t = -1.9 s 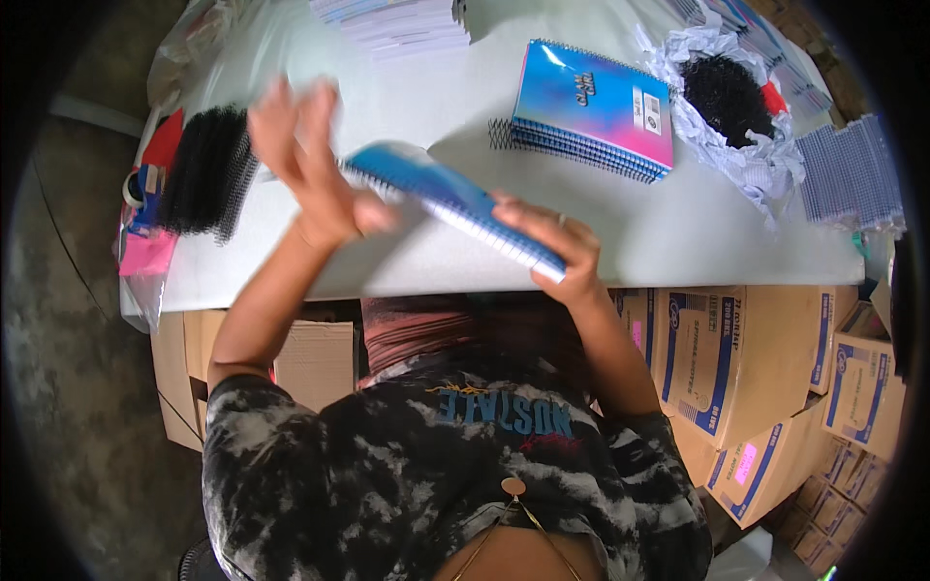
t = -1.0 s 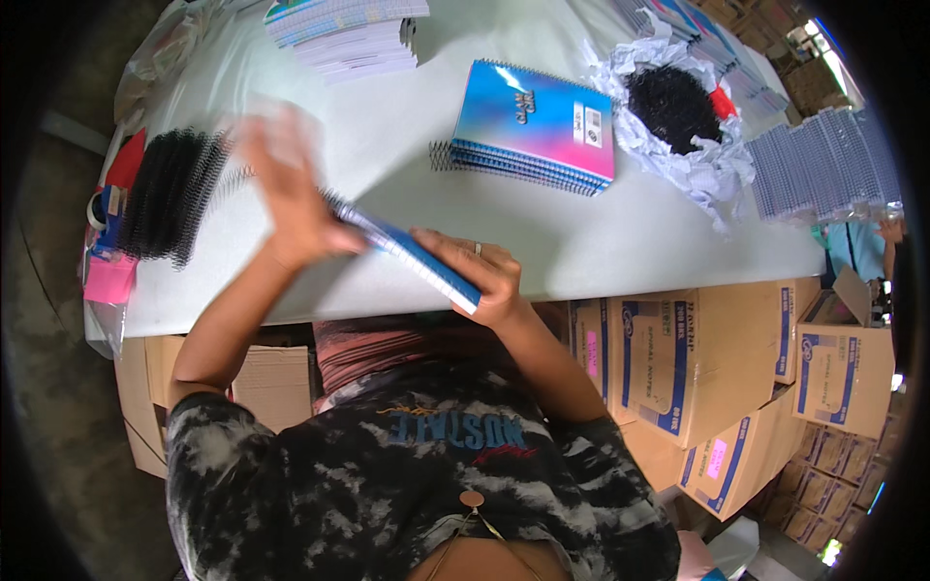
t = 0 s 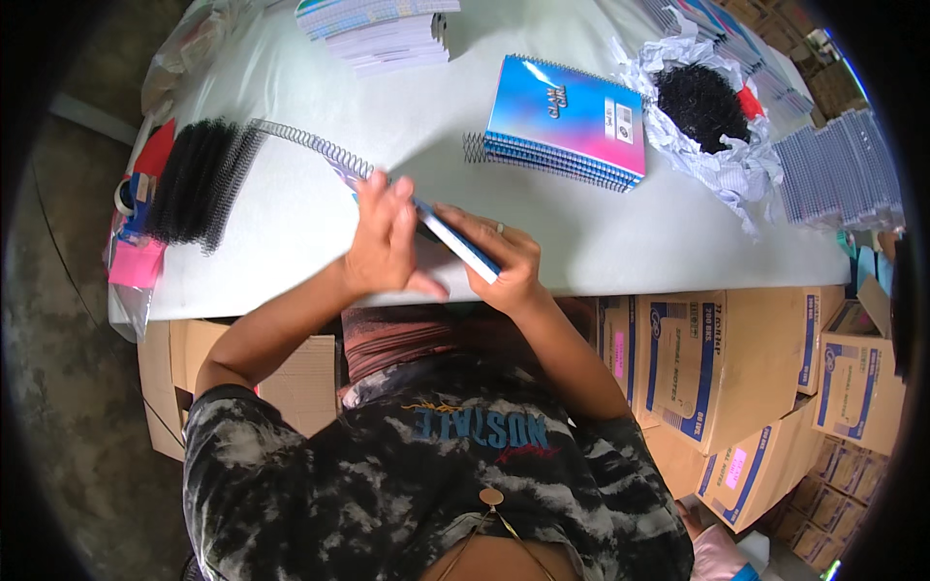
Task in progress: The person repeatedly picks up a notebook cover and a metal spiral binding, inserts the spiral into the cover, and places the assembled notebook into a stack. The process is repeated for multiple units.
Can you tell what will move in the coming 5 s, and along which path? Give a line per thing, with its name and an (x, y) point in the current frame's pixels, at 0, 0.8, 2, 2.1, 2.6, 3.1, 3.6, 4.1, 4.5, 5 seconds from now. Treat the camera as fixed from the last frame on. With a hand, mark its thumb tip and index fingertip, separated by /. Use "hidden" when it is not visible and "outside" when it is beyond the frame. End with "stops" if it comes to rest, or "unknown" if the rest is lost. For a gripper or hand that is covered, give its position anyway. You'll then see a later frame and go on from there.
blue and pink Glam Girl notebook: (429, 225) (428, 217) (376, 246) (377, 224) (421, 210) (407, 214) (395, 199) (425, 150) (497, 241) (454, 228)
black spiral coil: (341, 157) (308, 136) (295, 179) (296, 196) (408, 204) (369, 173) (383, 171) (437, 160) (583, 237) (461, 159)
left hand: (445, 299)/(406, 174) (449, 172)/(410, 152) (428, 123)/(418, 54) (456, 100)/(449, 33) (448, 86)/outside (430, 311)/(432, 228) (454, 338)/(450, 236) (472, 309)/(400, 158) (459, 149)/(471, 146) (430, 155)/(437, 145)
right hand: (449, 240)/(444, 204) (451, 217)/(447, 186) (411, 249)/(391, 224) (392, 261)/(371, 234) (457, 225)/(440, 197) (443, 230)/(431, 199) (429, 235)/(430, 184) (385, 301)/(447, 149) (492, 171)/(499, 176) (448, 168)/(458, 156)

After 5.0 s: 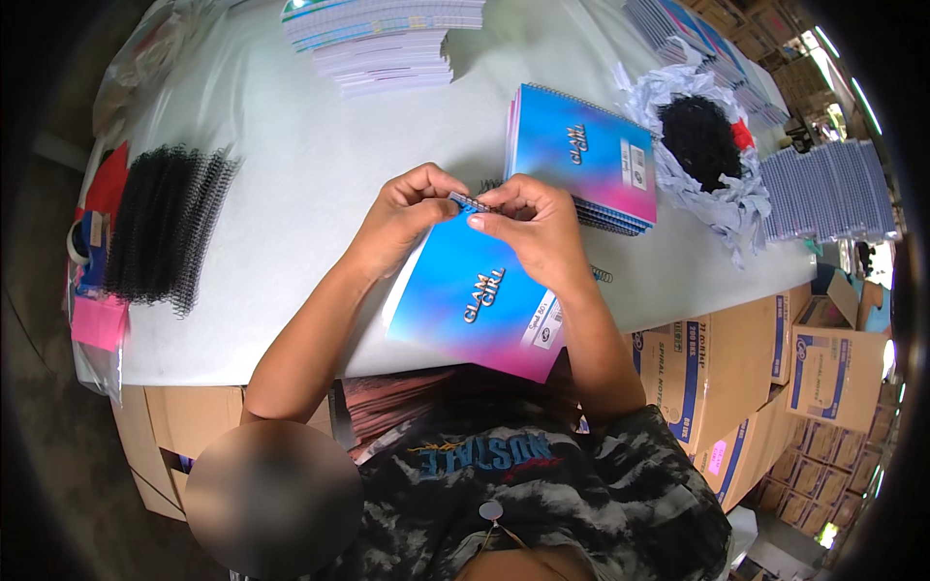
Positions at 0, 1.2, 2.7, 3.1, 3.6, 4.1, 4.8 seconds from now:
blue and pink Glam Girl notebook: (482, 290) (592, 154) stops
black spiral coil: (487, 211) (621, 112) (573, 195) stops
left hand: (453, 206)/(461, 195) (527, 140)/(511, 129) (446, 121)/(469, 136) (464, 115)/(483, 134) (471, 113)/(487, 129) (466, 116)/(476, 118) (451, 66)/(440, 40)
right hand: (473, 222)/(481, 207) (644, 206)/(661, 196) (555, 293)/(551, 294) (558, 290)/(554, 291) (560, 292)/(555, 294) (561, 295)/(556, 296) (613, 321)/(606, 319)

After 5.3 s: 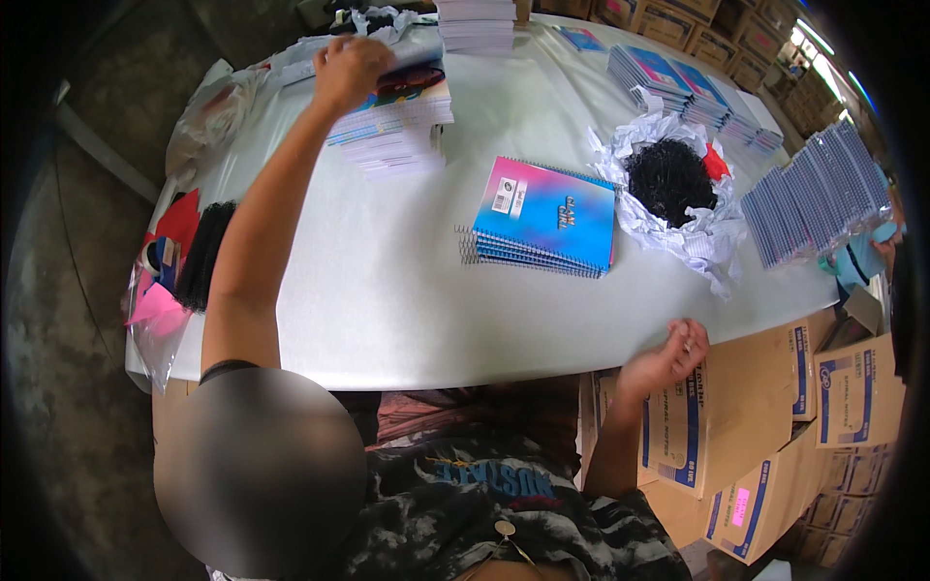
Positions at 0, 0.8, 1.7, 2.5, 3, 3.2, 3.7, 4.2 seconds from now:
blue and pink Glam Girl notebook: (395, 61) (443, 302) (450, 299) (463, 288) (477, 280) stops
black spiral coil: hidden hidden (270, 268) (358, 258) (358, 317) (393, 328) (374, 243) (389, 232)
left hand: (382, 59)/(383, 50) (384, 304)/(380, 277) (260, 245)/(256, 250) (368, 247)/(370, 268) (347, 257)/(345, 235) (392, 346)/(408, 337) (354, 257)/(378, 245) (387, 223)/(380, 257)
right hand: (682, 327)/(688, 320) (488, 312)/(483, 296) (493, 309)/(487, 282) (509, 298)/(504, 274) (522, 290)/(518, 269) stops

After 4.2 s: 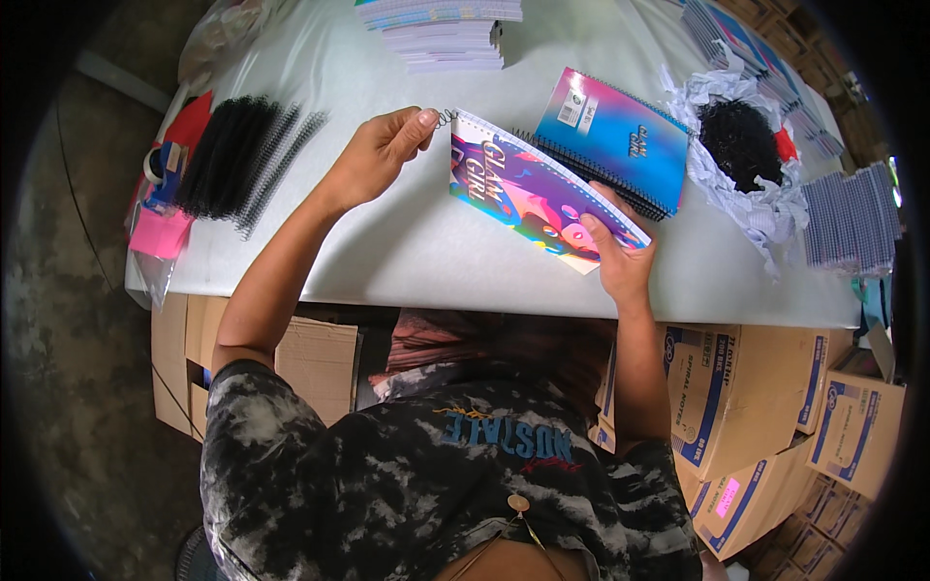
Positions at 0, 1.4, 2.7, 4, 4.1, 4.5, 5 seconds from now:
blue and pink Glam Girl notebook: (535, 193) (513, 209) (461, 239) (486, 235) (494, 228) (475, 229) (483, 198)
black spiral coil: (433, 122) (350, 85) (328, 128) (372, 147) (412, 155) (418, 171) (464, 171)
left hand: (433, 110)/(417, 152) (426, 149)/(428, 129) (391, 253)/(343, 164) (483, 287)/(464, 181) (479, 309)/(480, 212) (475, 308)/(484, 238) (509, 334)/(523, 254)
right hand: (586, 219)/(590, 187) (558, 241)/(553, 215) (523, 260)/(512, 232) (500, 257)/(494, 224) (503, 256)/(500, 221) (498, 251)/(493, 216) (496, 244)/(506, 195)

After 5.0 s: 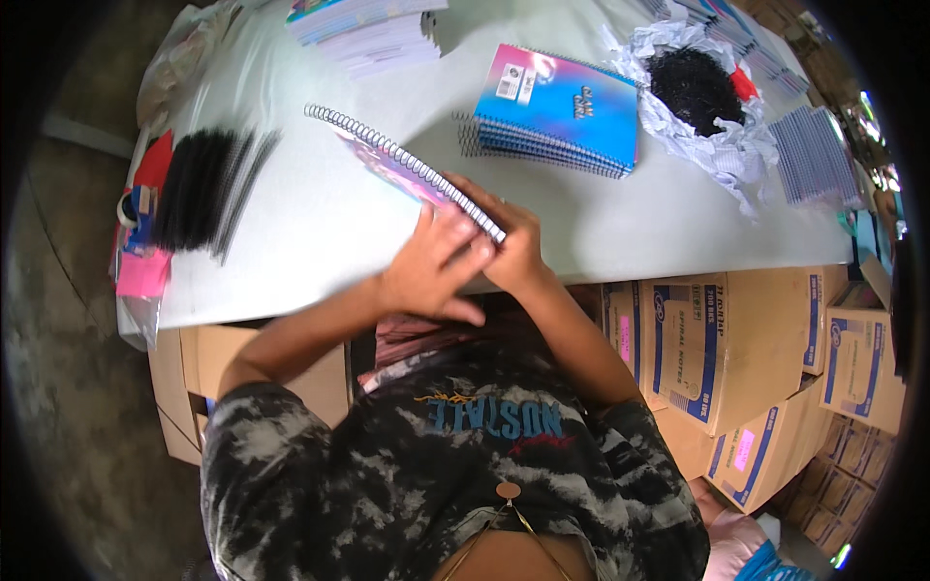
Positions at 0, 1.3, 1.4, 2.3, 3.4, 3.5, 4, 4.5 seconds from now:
blue and pink Glam Girl notebook: (421, 182) (586, 195) (601, 139) (566, 92) (559, 91) stops
black spiral coil: (410, 160) (624, 182) (675, 143) (585, 52) (529, 126) stops
blue and pink Glam Girl notebook: (341, 6) (341, 6) (341, 6) (341, 6) outside outside (462, 194) (473, 176)
left hand: (479, 312)/(476, 230) (540, 169)/(545, 143) (544, 120)/(539, 98) (477, 89)/(476, 113) outside outside (387, 201)/(379, 164) (254, 164)/(245, 162)
right hand: (452, 225)/(450, 176) (585, 167)/(608, 139) (685, 137)/(723, 116) (629, 127)/(638, 125) (615, 120)/(612, 100) (587, 113)/(558, 97) (509, 207)/(504, 182) (520, 193)/(516, 173)

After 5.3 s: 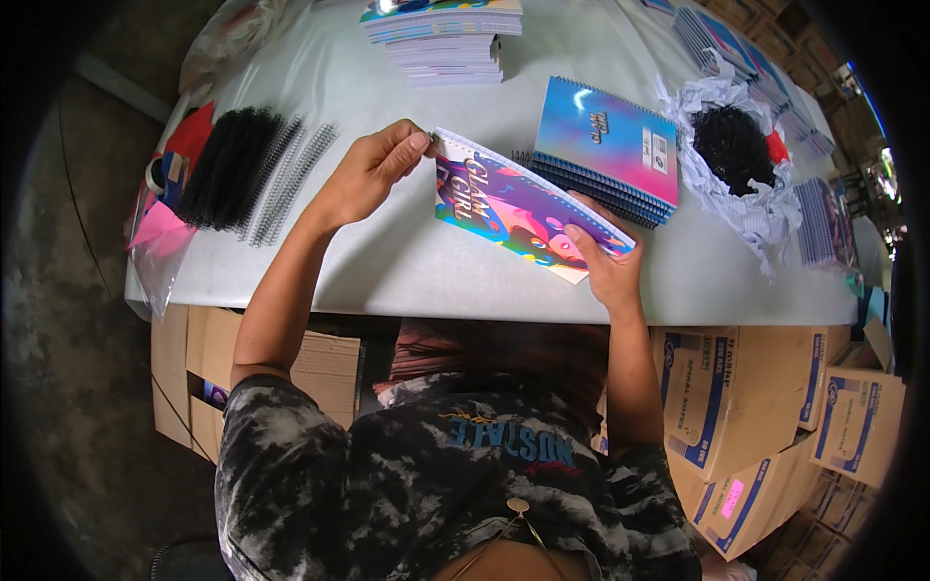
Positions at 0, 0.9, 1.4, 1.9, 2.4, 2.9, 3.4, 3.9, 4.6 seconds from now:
blue and pink Glam Girl notebook: (523, 206) (542, 204) (543, 206) (543, 211) (540, 213) stops
black spiral coil: (427, 142) (424, 207) (442, 143) (391, 182) (402, 132) (431, 147) (319, 169) (396, 137) (434, 139)
left hand: (423, 132)/(424, 158) (377, 176)/(378, 134) (435, 151)/(434, 163) (444, 120)/(426, 161) (455, 140)/(455, 123) (439, 143)/(451, 141) (441, 140)/(448, 140) (439, 152)/(451, 141) (426, 151)/(444, 122)
right hand: (571, 228)/(570, 200) (587, 229)/(588, 199) (590, 231)/(592, 201) (584, 239)/(584, 213) (583, 241)/(583, 213) (583, 244)/(582, 216) (583, 246)/(577, 217) (582, 242)/(575, 211) (576, 237)/(573, 210)

